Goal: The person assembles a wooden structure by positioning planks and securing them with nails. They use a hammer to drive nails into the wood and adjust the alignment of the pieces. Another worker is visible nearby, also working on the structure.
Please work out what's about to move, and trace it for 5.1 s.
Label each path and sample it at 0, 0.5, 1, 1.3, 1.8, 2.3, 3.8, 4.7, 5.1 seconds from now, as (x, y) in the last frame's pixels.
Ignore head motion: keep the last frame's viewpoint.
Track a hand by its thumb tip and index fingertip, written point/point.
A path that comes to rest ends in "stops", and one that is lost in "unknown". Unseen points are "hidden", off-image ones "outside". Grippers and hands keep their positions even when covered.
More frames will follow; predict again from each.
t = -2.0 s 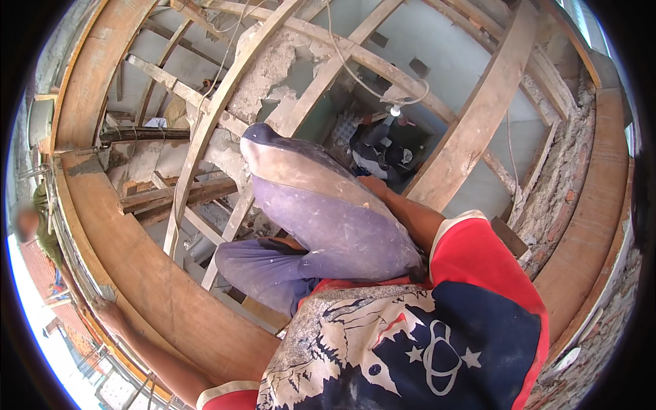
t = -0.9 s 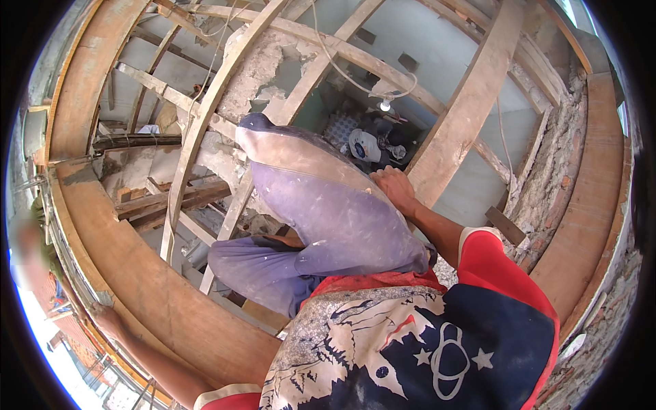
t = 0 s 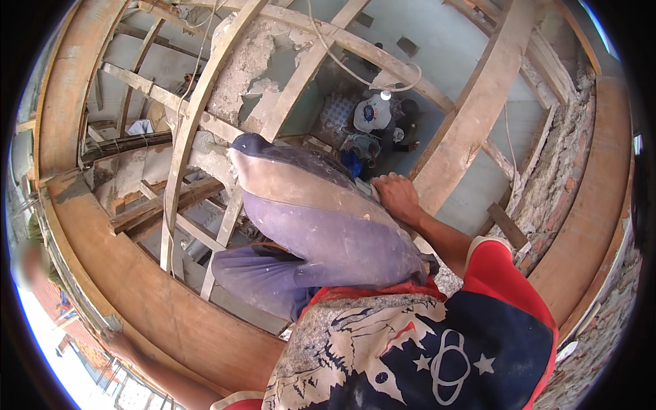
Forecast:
left hand: (106, 328)/(102, 326) (105, 331)/(103, 333) (103, 330)/(102, 334) (104, 331)/(102, 334) (109, 337)/(105, 334) (107, 338)/(107, 337) (108, 275)/(103, 270) (103, 298)/(99, 293) (103, 310)/(100, 305)
right hand: (374, 192)/(379, 187) (375, 194)/(379, 189) (377, 193)/(379, 190) (378, 192)/(378, 191) (377, 194)/(378, 192) (377, 195)/(379, 191) (468, 188)/(474, 185) (410, 203)/(428, 190) (402, 203)/(421, 189)

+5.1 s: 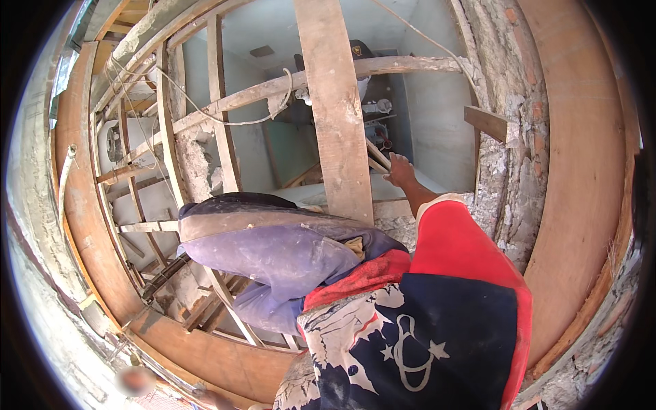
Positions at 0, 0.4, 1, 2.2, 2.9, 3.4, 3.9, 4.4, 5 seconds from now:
plywood panel with wooden batten: (379, 155) (386, 141) (404, 123) (429, 132) (430, 134) (436, 129) (430, 115) (446, 123) (491, 98)
small flat plywood sheet: (376, 166) (380, 156) (400, 141) (410, 146) (408, 149) (415, 145) (413, 137) (428, 143) (480, 158)
right hand: (383, 179)/(391, 152) (386, 164)/(398, 140) (400, 121)/(409, 105) (424, 136)/(442, 117) (430, 145)/(438, 138) (436, 134)/(441, 131) (432, 125)/(441, 117) (452, 142)/(458, 135) (547, 147)/(553, 125)

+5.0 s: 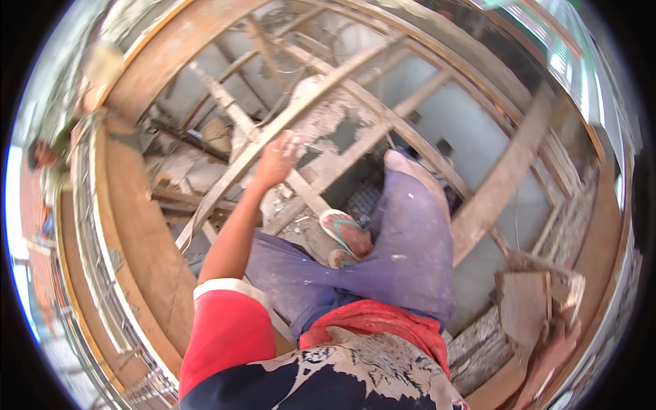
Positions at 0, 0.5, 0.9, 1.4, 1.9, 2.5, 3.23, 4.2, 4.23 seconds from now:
plywood panel with wooden batten: (548, 287) (510, 96) outside (103, 49) (92, 84) (100, 37) outside (151, 26) (151, 26)
small flat plywood sheet: (524, 307) (473, 180) (83, 98) (65, 94) (64, 125) (29, 146) hidden hidden hidden
left hand: (299, 142)/(297, 133) (162, 127)/(167, 127) (103, 187)/(101, 186) (106, 194)/(105, 195) (110, 195)/(111, 197) (109, 200)/(109, 201) (119, 201)/(121, 206) stops
right hand: (552, 320)/(561, 312) (580, 124)/(581, 89) outside (53, 71)/(60, 57) (50, 101)/(57, 85) unknown

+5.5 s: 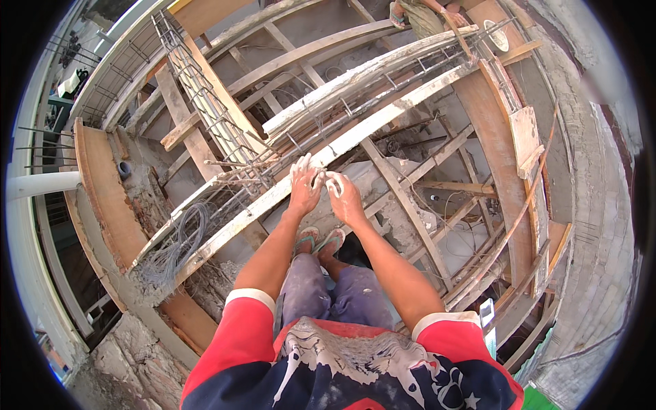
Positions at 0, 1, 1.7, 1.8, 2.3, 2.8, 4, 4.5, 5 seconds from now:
claw hammer with wooden handle: (461, 42) (461, 42) (461, 42) (461, 42) (461, 42) (479, 84) (464, 39) (471, 34) (466, 38)
left hand: (322, 175)/(321, 169) (246, 252)/(250, 248) (296, 208)/(294, 204) (332, 194)/(330, 189) (421, 93)/(417, 89) (435, 39)/(430, 37) (433, 40)/(429, 37) (434, 42)/(427, 38) (432, 49)/(422, 43)
right hand: (333, 184)/(332, 174) (344, 265)/(341, 262) (442, 153)/(438, 150) (461, 116)/(459, 113) (461, 47)/(456, 53) (475, 80)/(476, 75) (468, 52)/(468, 44) stops

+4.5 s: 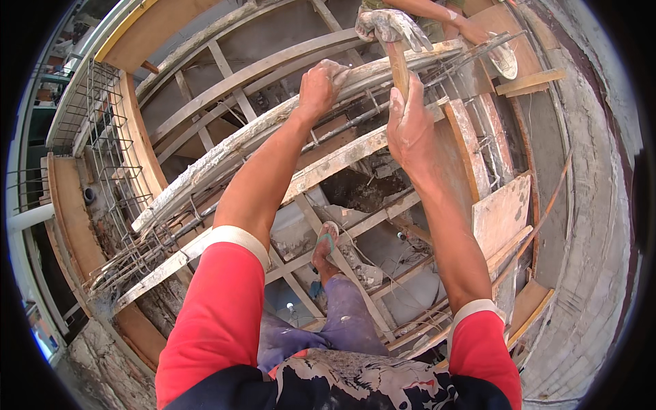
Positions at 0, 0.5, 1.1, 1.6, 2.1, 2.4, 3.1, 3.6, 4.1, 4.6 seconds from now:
claw hammer with wooden handle: (398, 64) (391, 70) (396, 86) (360, 107) (362, 115) (400, 138) (435, 125) (434, 123) hidden hidden
left hand: (351, 76)/(343, 68) (350, 87)/(340, 76) (346, 85)/(338, 73) (327, 101)/(312, 87) (327, 103)/(309, 88) (321, 102)/(306, 87) (306, 192)/(295, 153) (294, 192)/(297, 150) (293, 190)/(298, 151) (279, 203)/(279, 176)
right hand: (392, 96)/(401, 79) (391, 99)/(399, 83) (382, 110)/(393, 96) (351, 110)/(347, 105) (351, 120)/(349, 116) (390, 153)/(403, 141) (419, 128)/(436, 131) (420, 130)/(440, 141) (373, 301)/(369, 299) (373, 296)/(377, 294)

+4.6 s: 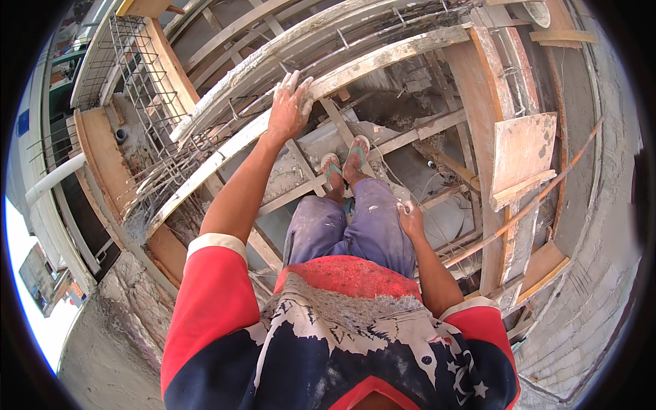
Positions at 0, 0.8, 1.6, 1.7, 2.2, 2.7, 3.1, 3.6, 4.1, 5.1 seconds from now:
bundle of gray tie wire: (144, 207) (144, 207) (144, 207) (146, 211) (116, 278) (178, 289) (183, 291) (184, 288) (182, 291) (187, 281)
left hand: (311, 102)/(311, 77) (304, 254)/(304, 248) (169, 181)/(160, 184) (167, 183)/(163, 184) (105, 297)/(111, 290) (180, 283)/(183, 272) (180, 283)/(185, 272) (182, 280)/(188, 272) (181, 279)/(188, 272) (194, 265)/(195, 262)
right hand: (398, 205)/(402, 204) (414, 142)/(412, 142) (358, 190)/(362, 188) (352, 192)/(356, 189) (227, 202)/(234, 198) (172, 286)/(173, 278) (173, 280)/(180, 275) (173, 272)/(180, 268) (171, 276)/(177, 271) (180, 265)/(188, 265)

